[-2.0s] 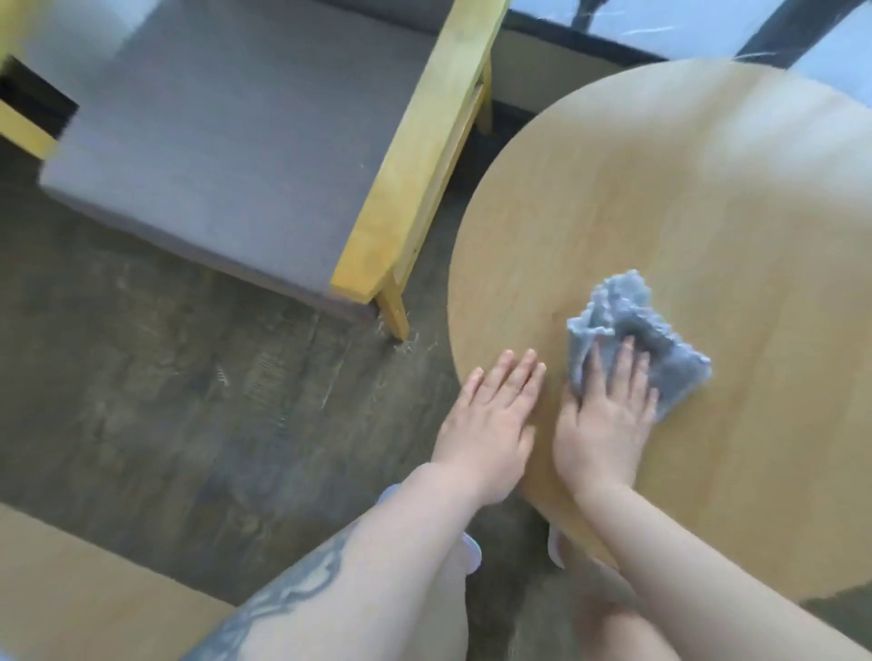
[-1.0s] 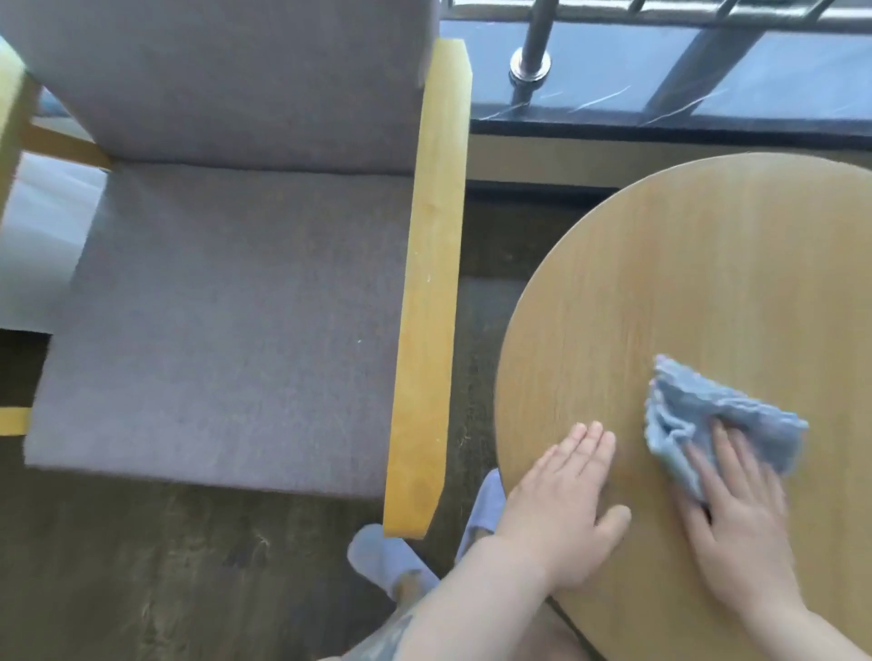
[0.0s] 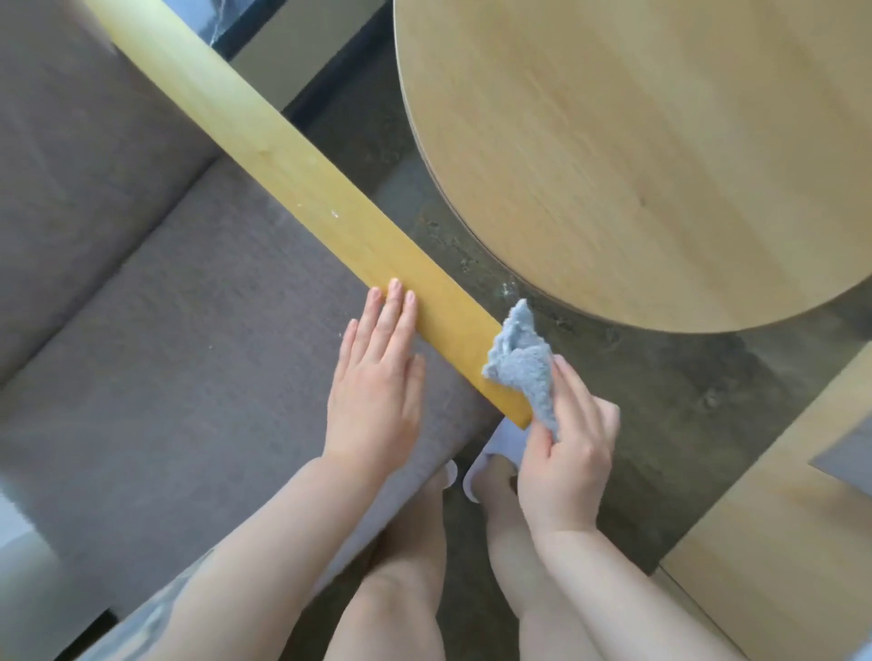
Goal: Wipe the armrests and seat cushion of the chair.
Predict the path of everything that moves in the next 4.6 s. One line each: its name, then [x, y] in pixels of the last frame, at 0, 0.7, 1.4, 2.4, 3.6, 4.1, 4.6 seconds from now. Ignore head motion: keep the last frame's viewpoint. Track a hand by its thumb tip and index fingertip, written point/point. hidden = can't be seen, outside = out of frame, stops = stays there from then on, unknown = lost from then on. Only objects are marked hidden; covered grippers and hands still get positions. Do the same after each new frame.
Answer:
light blue cleaning cloth: [523, 363] [477, 310] [487, 318] [284, 148] [465, 326] [448, 289] [525, 368]
left hand: [410, 350]/[407, 291] [376, 352]/[407, 304] [171, 106]/[242, 80] [217, 42]/[259, 16] [310, 117]/[318, 63] [315, 122]/[329, 90] [348, 160]/[351, 192]
right hand: [558, 418]/[548, 355] [498, 341]/[502, 309] [512, 339]/[511, 314] [241, 175]/[266, 115] [398, 328]/[450, 289] [395, 319]/[424, 265] [463, 350]/[512, 336]

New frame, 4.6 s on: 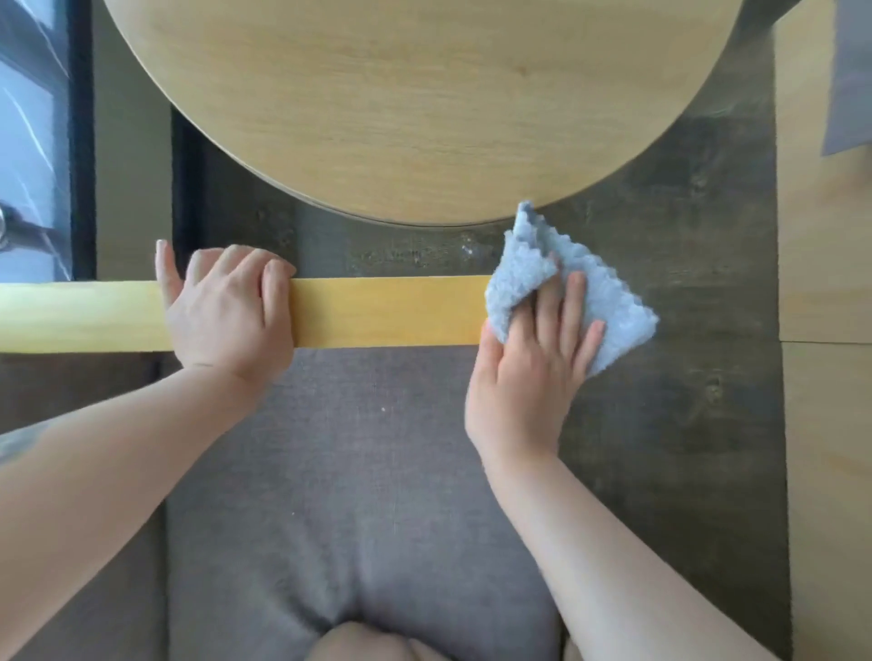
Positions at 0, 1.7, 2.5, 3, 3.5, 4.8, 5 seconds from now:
light blue cleaning cloth: [561, 289] [398, 285] [400, 287] [374, 288] [462, 286] [16, 289] [231, 277]
left hand: [262, 263]/[288, 287] [144, 388]/[146, 303] [169, 342]/[138, 274] [236, 326]/[171, 284] [226, 331]/[174, 287] outside [62, 326]/[31, 290]
right hand: [498, 322]/[525, 275] [338, 316]/[348, 267] [352, 340]/[368, 279] [342, 343]/[340, 283] [416, 344]/[415, 287] [3, 343]/outside [201, 324]/[199, 275]

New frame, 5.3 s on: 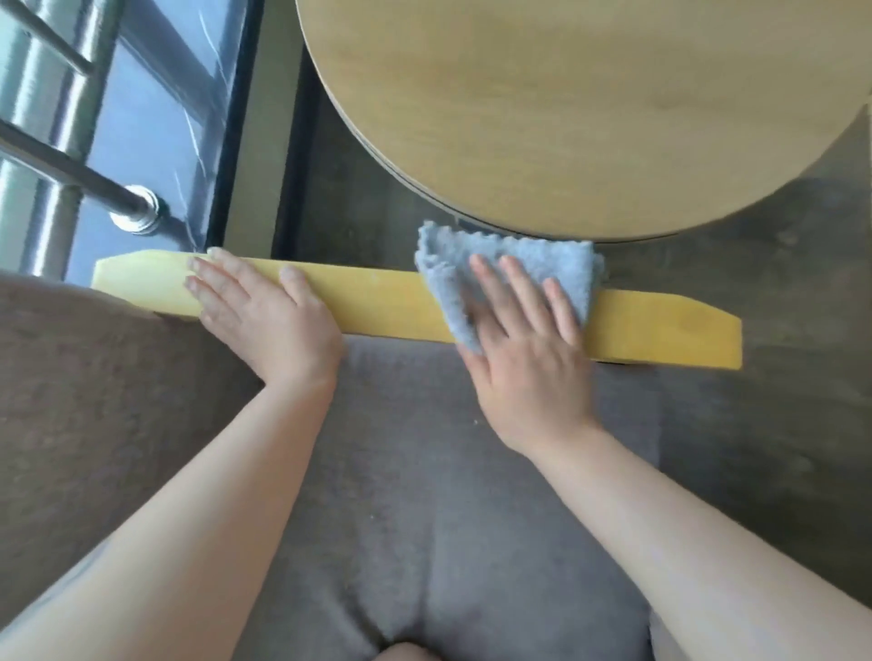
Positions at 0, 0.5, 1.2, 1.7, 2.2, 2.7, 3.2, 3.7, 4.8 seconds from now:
light blue cleaning cloth: [510, 284] [527, 265] [637, 284] [627, 296] [618, 288] [479, 269] [542, 361] [491, 519] [315, 446]
left hand: [275, 271]/[208, 254] [356, 263]/[286, 258] [358, 267]/[292, 257] [518, 327]/[457, 300] [510, 301]/[443, 295] [463, 287]/[391, 305] [553, 503]/[484, 501] [534, 579]/[473, 567] [470, 619]/[412, 622]
right hand: [461, 337]/[461, 287] [483, 285]/[485, 289] [620, 343]/[602, 301] [633, 375]/[578, 333] [639, 363]/[578, 331] [538, 352]/[466, 318] [608, 392]/[533, 393] [543, 518]/[493, 534] [358, 464]/[309, 459]

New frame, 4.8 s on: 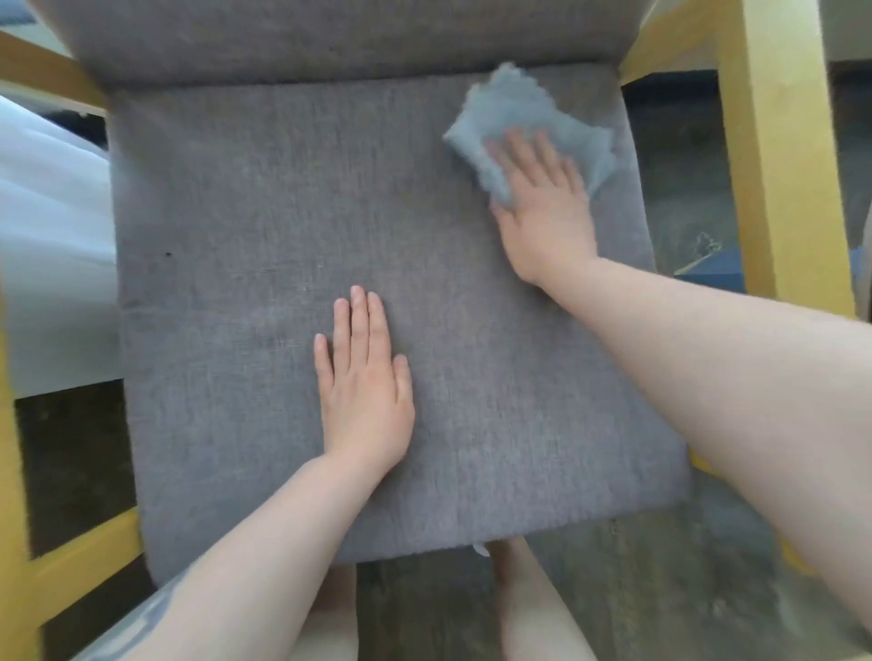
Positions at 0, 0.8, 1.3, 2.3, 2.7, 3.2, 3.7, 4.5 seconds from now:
light blue cleaning cloth: [526, 136] [281, 175] [414, 309] [460, 439] [400, 458] [434, 398] outside outside
left hand: [393, 350]/[367, 289] [241, 387]/[148, 364] [347, 364]/[317, 307] [393, 440]/[371, 379] [330, 486]/[296, 419] outside outside outside
right hand: [505, 194]/[502, 135] [229, 238]/[223, 188] [436, 375]/[394, 327] [454, 518]/[435, 467] [440, 522]/[385, 487] [433, 453]/[400, 405] [28, 559]/outside outside

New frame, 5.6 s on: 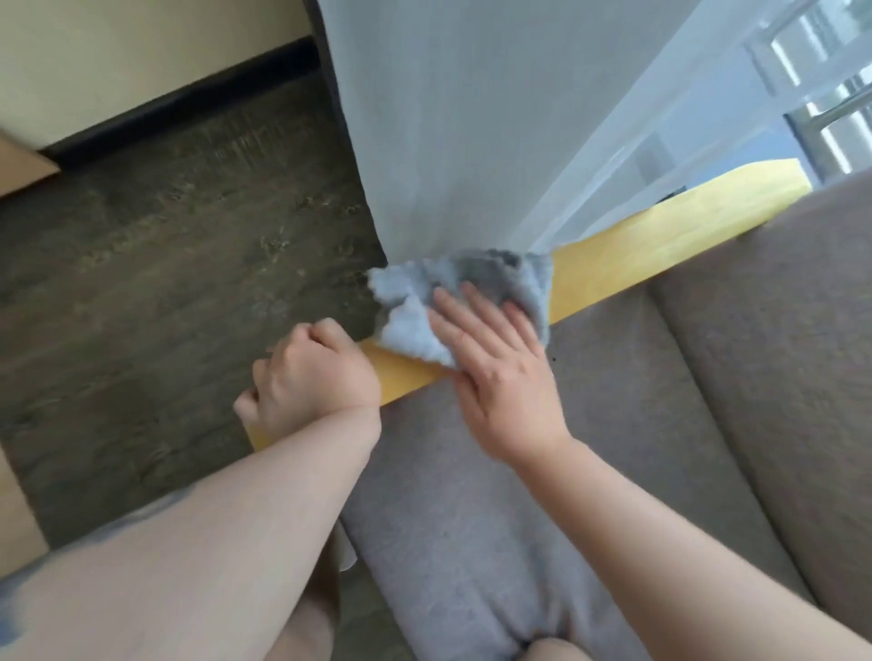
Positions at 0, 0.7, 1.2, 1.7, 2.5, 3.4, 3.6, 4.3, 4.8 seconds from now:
light blue cleaning cloth: [463, 303] [385, 342] [389, 348] [432, 315] [633, 261] [724, 204] [668, 211] [780, 163] [714, 211]
left hand: [306, 331]/[323, 346] [235, 410]/[258, 374] [269, 402]/[228, 364] [295, 402]/[250, 350] [466, 298]/[450, 241] [502, 323]/[505, 267] [507, 329]/[512, 283] [502, 330]/[512, 285] [494, 333]/[513, 288]
right hand: [462, 359]/[440, 315] [381, 404]/[363, 351] [349, 416]/[349, 372] [425, 367]/[409, 320] [571, 309]/[574, 261] [671, 215]/[704, 180] [601, 219]/[666, 190] [704, 130]/[793, 135] [624, 216]/[697, 195]

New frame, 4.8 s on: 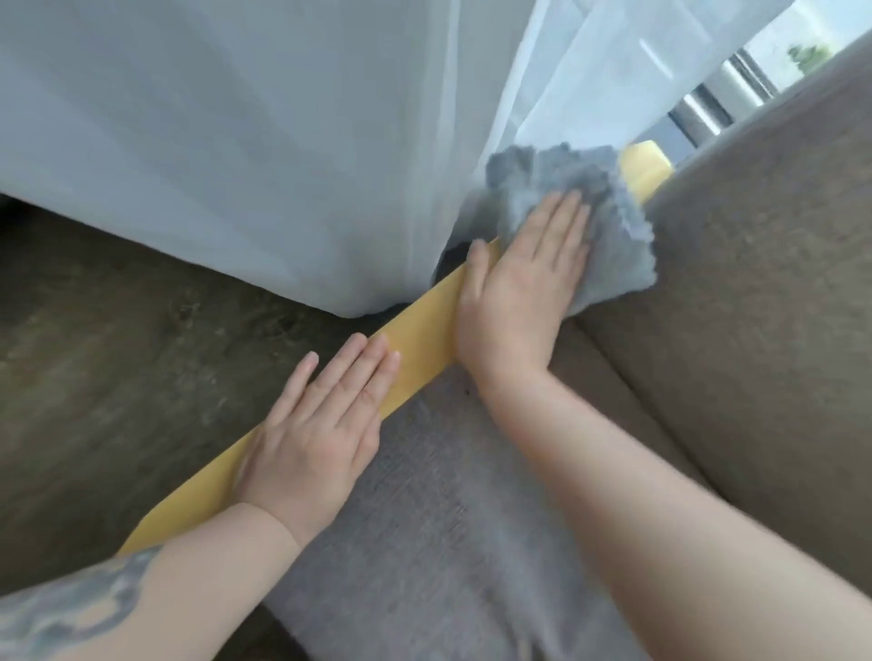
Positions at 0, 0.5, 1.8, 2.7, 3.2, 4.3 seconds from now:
light blue cleaning cloth: [572, 222] [428, 327] [349, 346] [288, 394] [265, 443] [422, 377]
left hand: [370, 407]/[385, 349] [365, 401]/[361, 342] [261, 473]/[241, 405] [191, 552]/[135, 497] [179, 546]/[190, 475] [354, 432]/[394, 374]
right hand: [483, 246]/[554, 205] [388, 391]/[388, 329] [292, 401]/[310, 366] [273, 448]/[278, 397] [226, 513]/[228, 449] [346, 432]/[424, 386]

